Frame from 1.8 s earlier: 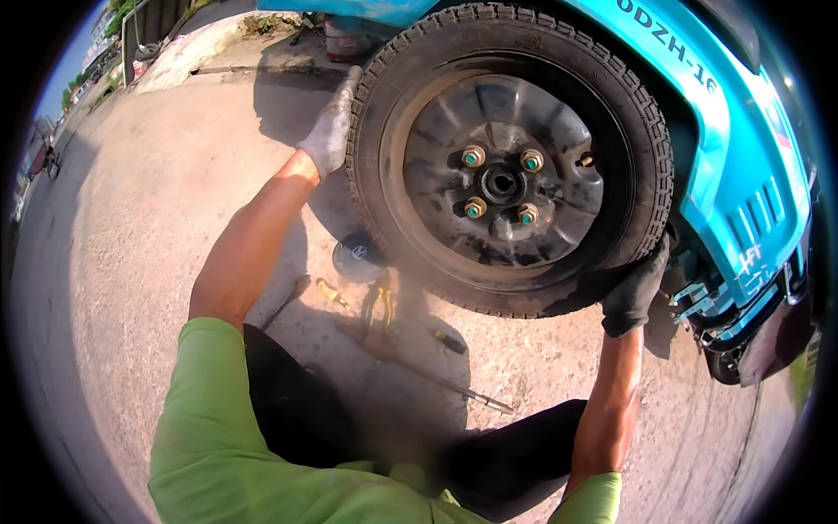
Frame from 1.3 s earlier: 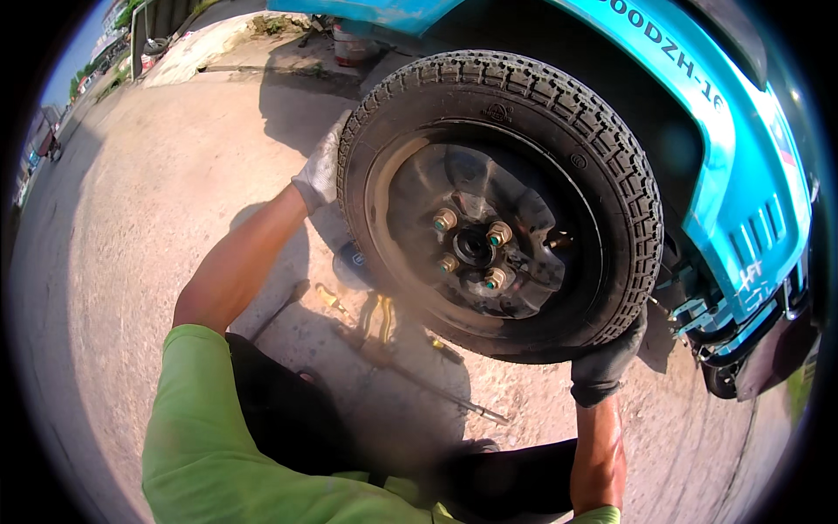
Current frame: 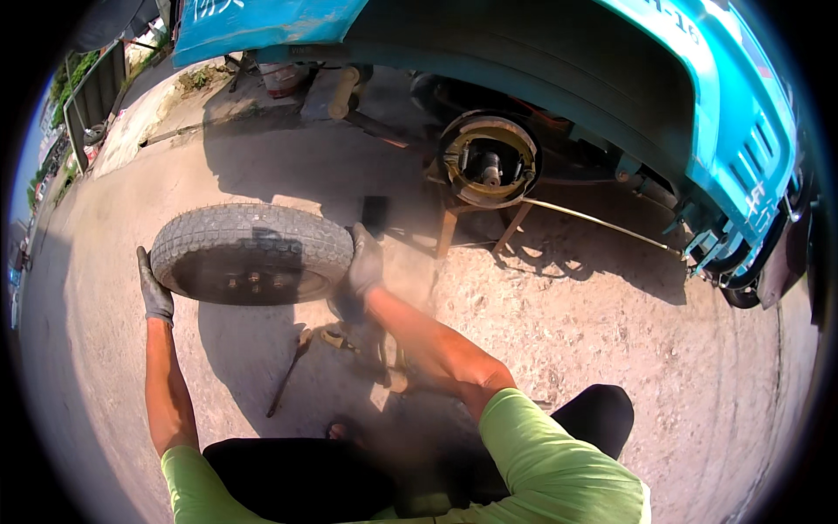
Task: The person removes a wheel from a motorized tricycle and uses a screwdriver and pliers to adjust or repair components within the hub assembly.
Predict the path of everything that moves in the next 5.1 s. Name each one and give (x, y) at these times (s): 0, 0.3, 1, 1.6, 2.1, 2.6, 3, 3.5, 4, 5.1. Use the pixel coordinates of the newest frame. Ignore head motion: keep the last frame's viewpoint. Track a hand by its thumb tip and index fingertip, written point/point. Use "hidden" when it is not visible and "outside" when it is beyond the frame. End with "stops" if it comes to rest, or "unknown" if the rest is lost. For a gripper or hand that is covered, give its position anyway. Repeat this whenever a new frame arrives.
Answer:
black wheel with tire: (253, 258) (233, 274) (221, 272) (228, 266) (235, 260) (239, 258) (237, 257) (237, 255) (237, 254) (229, 254)
left hand: (140, 256)/(151, 244) (143, 247)/(153, 238) (145, 227)/(137, 236) (187, 220)/(161, 209) (199, 205)/(166, 198) (206, 191)/(174, 199) (206, 190)/(174, 199) unknown
right hand: (355, 230)/(351, 228) (300, 233)/(294, 243) (404, 286)/(402, 294) (474, 227)/(454, 234) (475, 193)/(458, 209) (477, 198)/(457, 208) (480, 196)/(457, 206) (482, 196)/(460, 208) (481, 197)/(459, 208) (489, 192)/(465, 201)

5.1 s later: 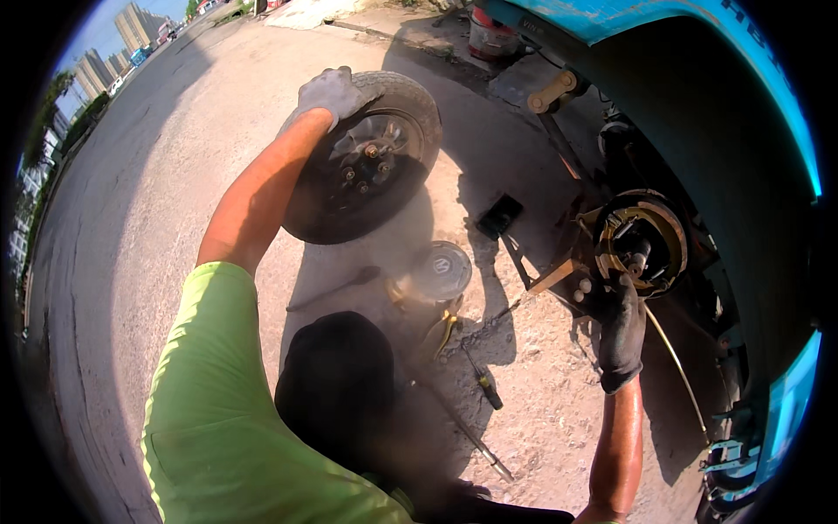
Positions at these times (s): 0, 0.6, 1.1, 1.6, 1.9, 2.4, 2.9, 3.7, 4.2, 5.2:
black wheel with tire: (363, 159) (346, 164) (313, 184) (331, 187) (330, 150) (329, 146) (293, 160) (338, 183) (358, 182) (358, 182)
pair of curved brake shoes: (639, 245) (639, 245) (639, 245) (639, 245) (639, 245) (639, 245) (639, 245) (639, 245) (644, 250) (641, 276)
left hand: (377, 90)/(342, 81) (351, 106)/(339, 82) (272, 120)/(284, 126) (289, 114)/(287, 132) (314, 70)/(295, 86) (318, 112)/(300, 76) (248, 119)/(235, 125) (322, 218)/(328, 224) (641, 218)/(662, 178) (619, 253)/(666, 245)
right hand: (628, 276)/(602, 267) (626, 279)/(606, 265) (629, 276)/(601, 266) (642, 286)/(615, 274) (635, 283)/(613, 269) (623, 280)/(607, 268) (632, 283)/(607, 275) (626, 271)/(598, 270) (620, 269)/(588, 274) (629, 290)/(609, 266)

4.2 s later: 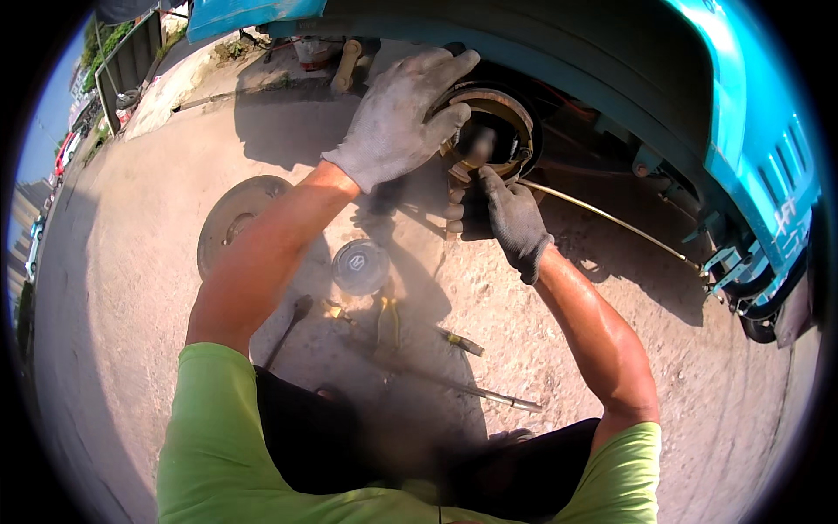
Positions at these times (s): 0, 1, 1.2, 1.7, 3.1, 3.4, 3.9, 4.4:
pair of curved brake shoes: (490, 136) (487, 158) (477, 187) (463, 279) (289, 243) (269, 267) (265, 247) hidden
left hand: (464, 111)/(466, 67) (456, 151)/(495, 117) (465, 203)/(499, 151) (470, 301)/(490, 248) (290, 244)/(290, 227) (271, 258)/(273, 246) (273, 235)/(270, 231) (326, 242)/(321, 252)
right hand: (485, 166)/(463, 189) (498, 177)/(473, 170) (495, 207)/(477, 194) (491, 271)/(466, 266) (461, 306)/(442, 308) (454, 306)/(438, 311) (466, 320)/(459, 324) (459, 341)/(477, 333)

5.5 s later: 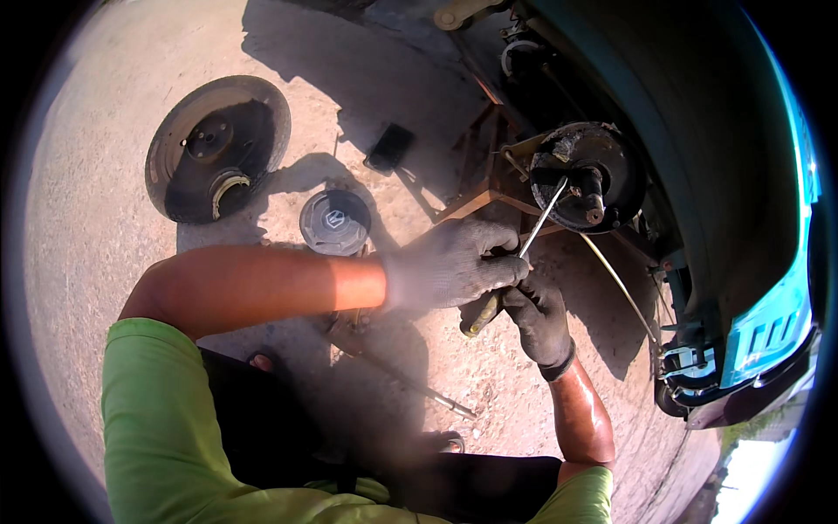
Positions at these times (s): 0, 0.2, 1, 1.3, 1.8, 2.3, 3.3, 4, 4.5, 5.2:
yellow-handled screwdriver: (517, 262) (516, 227) (519, 214) (534, 206) (515, 209) (515, 196) (522, 157) (499, 165) (494, 181) (497, 189)
left hand: (519, 271)/(520, 260) (531, 236)/(532, 238) (523, 236)/(514, 227) (532, 226)/(524, 218) (515, 229)/(506, 221) (511, 218)/(505, 207) (510, 181)/(516, 175) (495, 189)/(494, 184) (487, 203)/(486, 194) (492, 213)/(490, 205)
right hand: (508, 293)/(489, 286) (555, 265)/(536, 270) (623, 232)/(626, 216) (623, 230)/(624, 216) (635, 221)/(619, 213) (629, 222)/(616, 216) (608, 210)/(598, 190) (592, 216)/(603, 191) (602, 215)/(605, 197) (596, 220)/(592, 210)

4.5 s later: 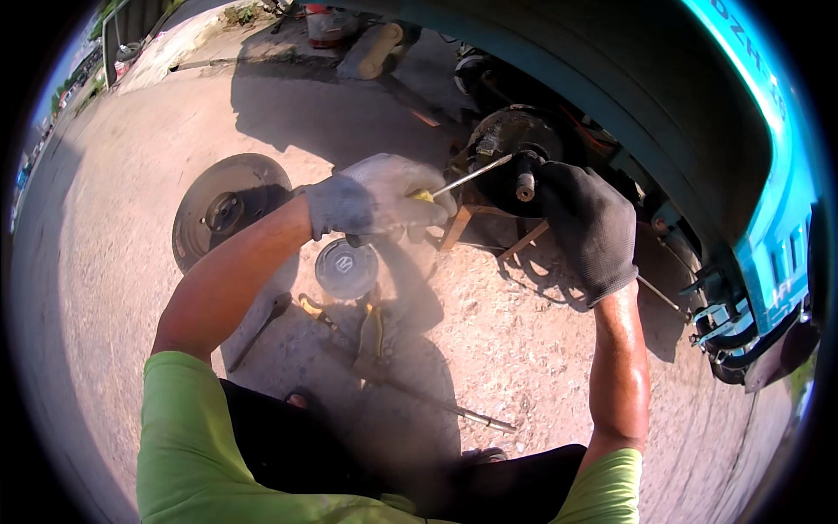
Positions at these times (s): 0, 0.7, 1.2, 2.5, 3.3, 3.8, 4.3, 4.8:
yellow-handled screwdriver: (437, 194) (443, 200) (437, 196) (453, 188) (480, 164) (453, 174) (466, 210) (474, 188)
left hand: (438, 215)/(440, 208) (445, 223)/(448, 216) (441, 220)/(442, 217) (457, 207)/(451, 206) (467, 185)/(464, 177) (453, 195)/(445, 181) (449, 227)/(442, 213) (458, 213)/(447, 201)
right hand: (551, 192)/(548, 174) (535, 197)/(543, 192) (563, 187)/(558, 175) (470, 284)/(467, 285) (536, 239)/(526, 240) (585, 216)/(574, 222) (587, 209)/(583, 195) (595, 207)/(586, 196)

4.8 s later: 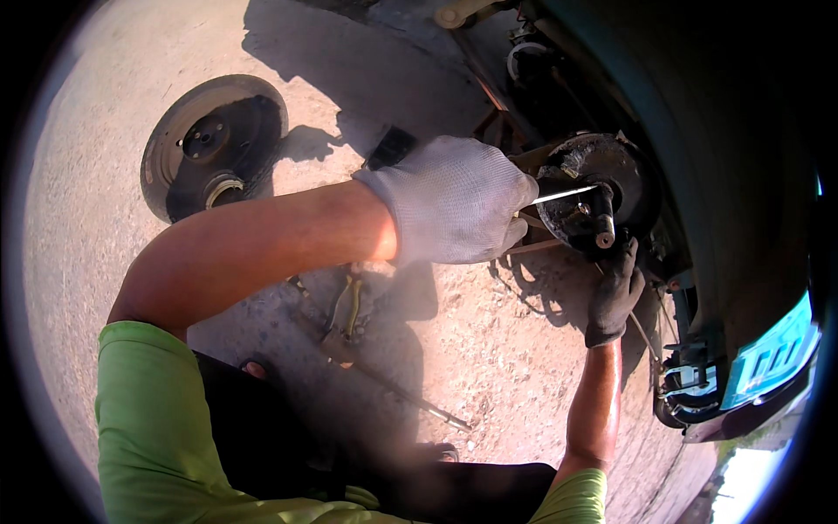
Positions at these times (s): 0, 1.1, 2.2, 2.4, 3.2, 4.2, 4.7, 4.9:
yellow-handled screwdriver: (534, 202) (562, 163) (591, 183) (588, 174) (554, 168) (514, 229) (523, 210) (517, 217)
left hand: (510, 225)/(495, 203) (537, 180)/(536, 158) (564, 172)/(555, 159) (561, 160)/(553, 143) (527, 182)/(507, 160) (512, 251)/(498, 233) (513, 234)/(494, 223) (515, 236)/(499, 225)
right hand: (625, 251)/(616, 233) (622, 247)/(604, 232) (609, 235)/(585, 232) (609, 234)/(585, 232) (612, 234)/(583, 226) (623, 241)/(596, 231) (611, 252)/(615, 229) (623, 245)/(605, 232)

